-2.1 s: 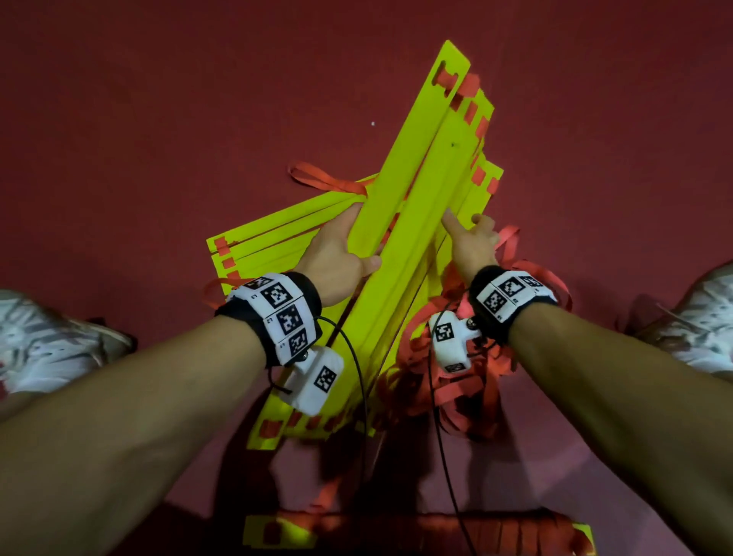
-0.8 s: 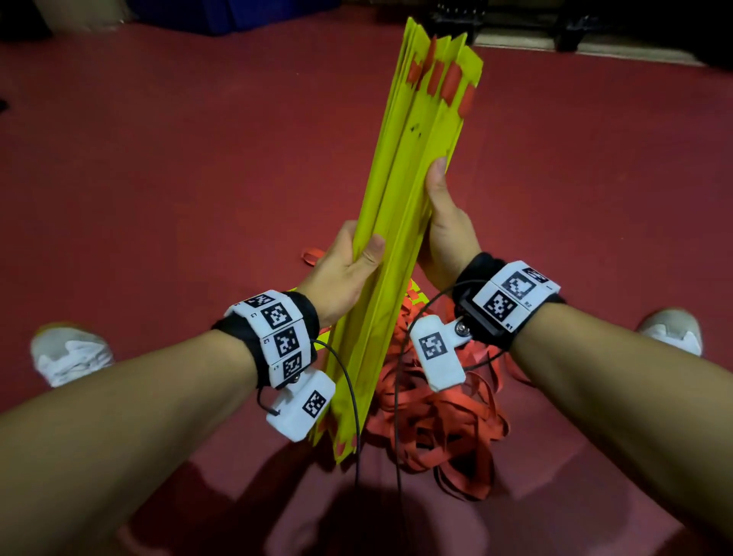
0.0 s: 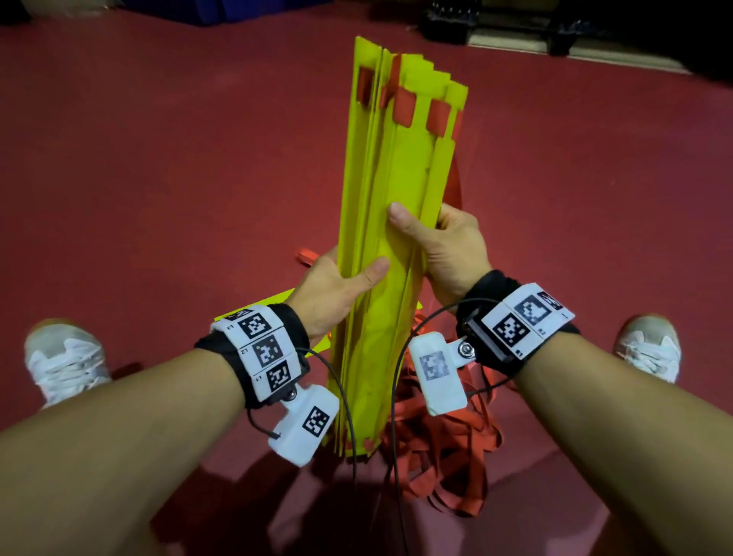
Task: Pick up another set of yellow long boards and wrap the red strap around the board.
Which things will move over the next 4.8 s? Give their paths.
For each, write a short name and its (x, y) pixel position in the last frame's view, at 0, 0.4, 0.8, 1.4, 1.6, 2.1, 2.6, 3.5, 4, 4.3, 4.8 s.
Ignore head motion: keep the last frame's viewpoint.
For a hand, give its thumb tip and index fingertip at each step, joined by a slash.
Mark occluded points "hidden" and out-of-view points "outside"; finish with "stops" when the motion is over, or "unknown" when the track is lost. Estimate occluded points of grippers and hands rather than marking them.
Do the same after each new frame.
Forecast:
bundle of yellow long boards: (387, 252) (380, 279) (375, 299) (378, 309) (376, 313) (378, 314) (380, 315) (371, 324) (364, 316) (349, 304) (360, 311)
long red strap: (449, 441) (449, 441) (449, 441) (449, 441) (449, 441) (449, 441) (449, 441) (449, 441) (449, 441) (422, 270) (422, 278)
left hand: (393, 254)/(383, 244) (369, 266)/(375, 249) (361, 272)/(367, 250) (367, 278)/(376, 257) (360, 282)/(368, 265) (375, 267)/(379, 247) (392, 268)/(372, 235) (400, 308)/(382, 247) (392, 276)/(398, 242) (370, 263)/(380, 249) (384, 284)/(372, 279)
right hand: (391, 213)/(390, 211) (386, 243)/(385, 231) (379, 253)/(384, 254) (379, 255)/(394, 264) (390, 265)/(389, 265) (379, 262)/(379, 242) (393, 259)/(391, 246) (379, 275)/(372, 272) (365, 272)/(348, 255) (378, 232)/(374, 255) (395, 218)/(397, 198)

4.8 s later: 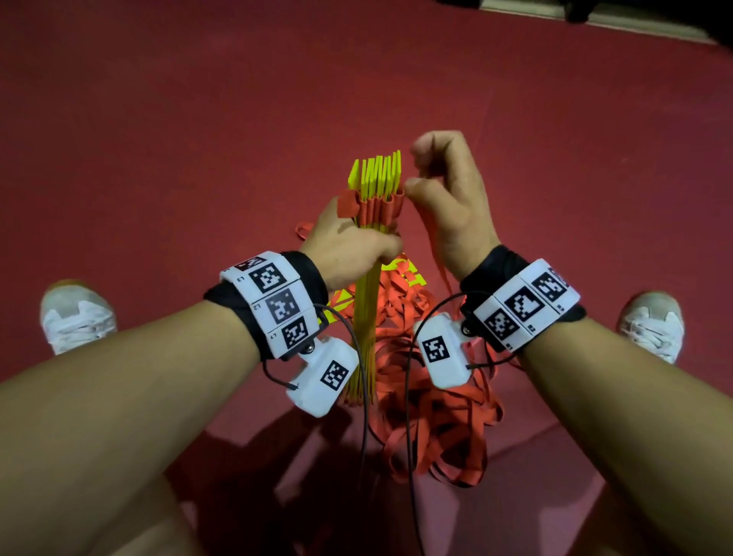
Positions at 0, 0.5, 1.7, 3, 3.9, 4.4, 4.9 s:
bundle of yellow long boards: (368, 281) (369, 290) (369, 295) (364, 241) (356, 216) (341, 203) (353, 191)
long red strap: (435, 246) (426, 266) (434, 282) (388, 228) (372, 239) (361, 232) (368, 232)
left hand: (393, 254)/(381, 249) (413, 254)/(404, 248) (395, 257)/(395, 246) (363, 188)/(351, 186) (376, 199)/(369, 200) (345, 172)/(345, 174) (375, 205)/(360, 202)
right hand: (409, 180)/(410, 159) (388, 171)/(384, 216) (387, 209)/(402, 216) (390, 226)/(400, 235) (369, 223)/(361, 249) (371, 243)/(370, 266) (376, 235)/(366, 261)

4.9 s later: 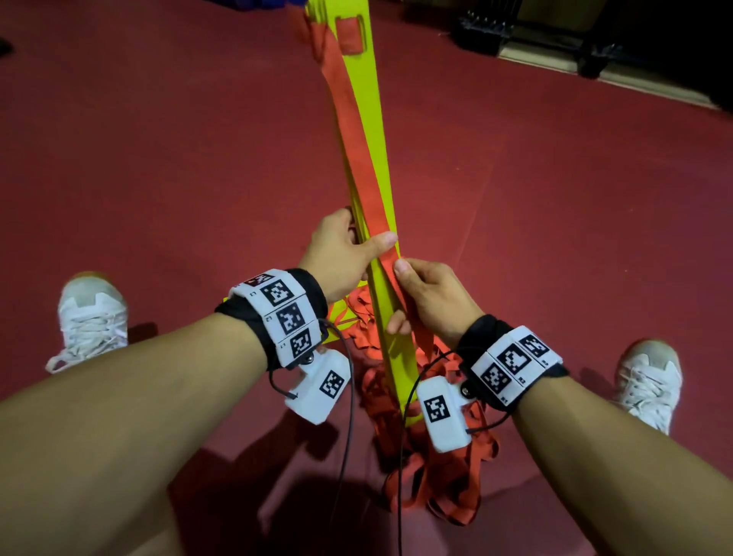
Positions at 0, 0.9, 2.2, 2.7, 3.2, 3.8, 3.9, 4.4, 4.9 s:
bundle of yellow long boards: (376, 218) (370, 192) (317, 175) (290, 178) (306, 213) (317, 245) (319, 255) (336, 299) (346, 339)
long red strap: (387, 258) (391, 266) (395, 265) (395, 260) (398, 256) (407, 260) (406, 261) (419, 286) (430, 265)
left hand: (396, 233)/(382, 229) (392, 249)/(381, 229) (370, 235)/(347, 216) (357, 228)/(336, 221) (349, 230)/(338, 233) (354, 245)/(348, 254) (359, 250)/(345, 267) (409, 286)/(396, 275) (425, 302)/(403, 272)
right hand: (394, 261)/(380, 285) (398, 266)/(392, 295) (409, 269)/(418, 305) (418, 261)/(430, 300) (426, 257)/(429, 289) (431, 253)/(433, 286) (430, 256)/(432, 287) (420, 277)/(435, 299) (433, 225)/(433, 276)

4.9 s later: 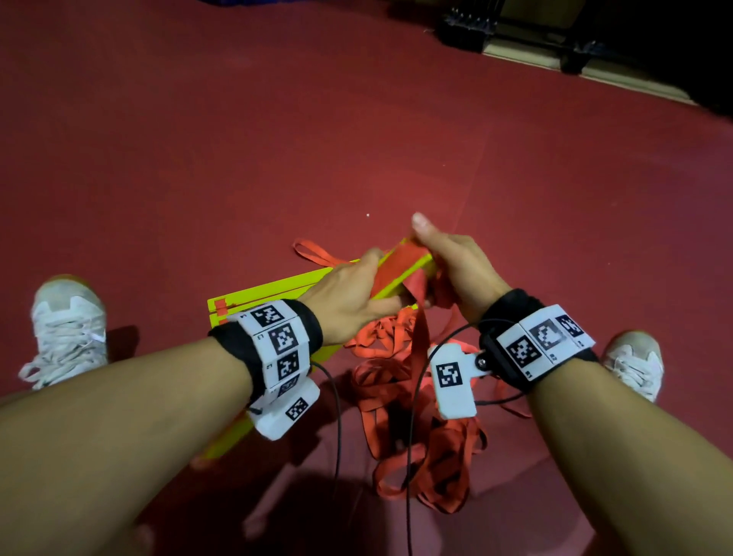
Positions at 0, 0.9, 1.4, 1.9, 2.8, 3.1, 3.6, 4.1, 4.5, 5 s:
bundle of yellow long boards: (326, 338) (338, 357) (344, 352) (344, 351) (368, 361) (377, 362) (382, 357) (374, 353) stops
long red strap: (410, 261) (431, 234) (415, 253) (405, 262) (397, 258) (399, 262) (401, 267) (404, 267) (406, 271) (394, 277)
left hand: (406, 299)/(385, 269) (408, 279)/(391, 269) (400, 268)/(390, 267) (404, 293)/(392, 280) (396, 324)/(403, 291) (404, 318)/(402, 286) (406, 309)/(387, 273) (391, 294)/(388, 262) (382, 306)/(374, 268) (408, 311)/(386, 279)
right hand: (410, 220)/(412, 272) (438, 208)/(460, 238) (408, 246)/(419, 265) (397, 254)/(399, 255) (395, 250)/(372, 239) (397, 247)/(371, 243) (400, 261)/(382, 245) (414, 265)/(417, 275) (412, 264)/(410, 274) (391, 271)/(397, 273)

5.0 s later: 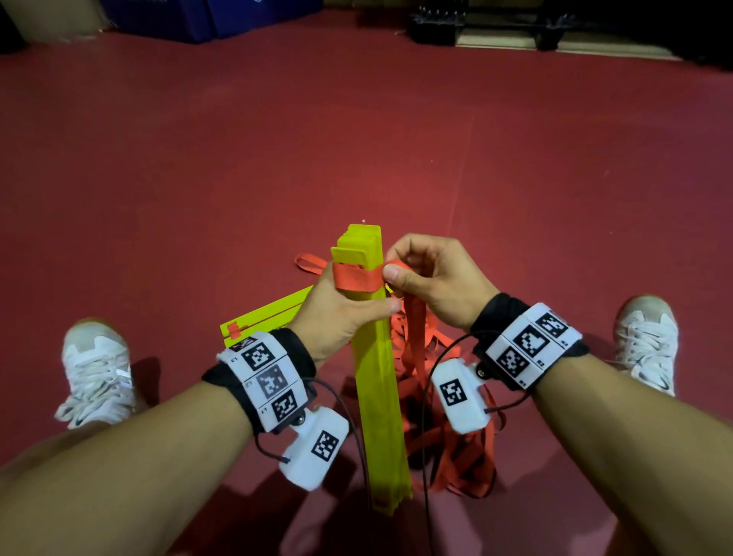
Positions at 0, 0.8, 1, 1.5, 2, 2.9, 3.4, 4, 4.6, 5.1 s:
bundle of yellow long boards: (374, 355) (372, 359) (372, 362) (372, 361) (368, 363) (359, 366) (354, 366) (353, 365) (357, 364) (360, 364)
long red strap: (384, 275) (379, 273) (380, 275) (378, 275) (374, 280) (375, 281) (374, 287) (367, 288) (371, 276) (372, 275)
left hand: (401, 306)/(379, 278) (393, 293)/(376, 278) (392, 293)/(374, 276) (376, 300)/(363, 269) (397, 296)/(368, 262) (365, 294)/(366, 269) (355, 299)/(360, 274) (348, 300)/(368, 266) (394, 304)/(344, 272) (377, 296)/(360, 299)
right hand: (381, 271)/(386, 271) (385, 269)/(395, 274) (385, 272)/(395, 277) (379, 274)/(393, 277) (375, 277)/(387, 284) (379, 276)/(386, 291) (377, 286)/(382, 289) (370, 291)/(375, 286) (378, 276)/(391, 278) (379, 271)/(393, 276)

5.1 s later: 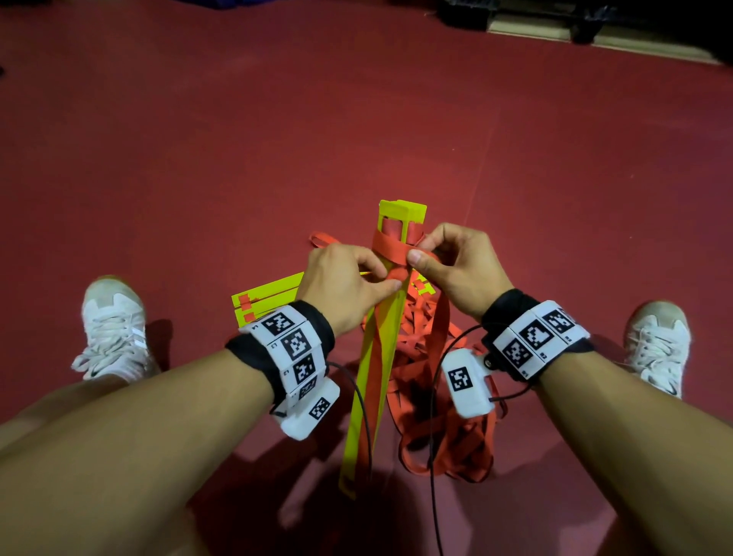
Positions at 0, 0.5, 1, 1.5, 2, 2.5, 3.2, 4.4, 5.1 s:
bundle of yellow long boards: (379, 342) (382, 337) (378, 337) (379, 335) (378, 337) (380, 336) (366, 342) (367, 331) (357, 333)
left hand: (401, 276)/(384, 278) (390, 285)/(369, 283) (371, 276)/(360, 273) (371, 283)/(369, 270) (370, 285)/(369, 278) (368, 298)/(373, 279) (395, 286)/(369, 262) (378, 294)/(383, 258) (387, 277)/(372, 249)
right hand: (406, 251)/(419, 257) (412, 256)/(425, 259) (409, 271)/(405, 240) (409, 274)/(409, 244) (407, 271)/(408, 238) (409, 270)/(411, 238) (397, 270)/(410, 241) (405, 267)/(396, 269) (405, 257)/(412, 275)

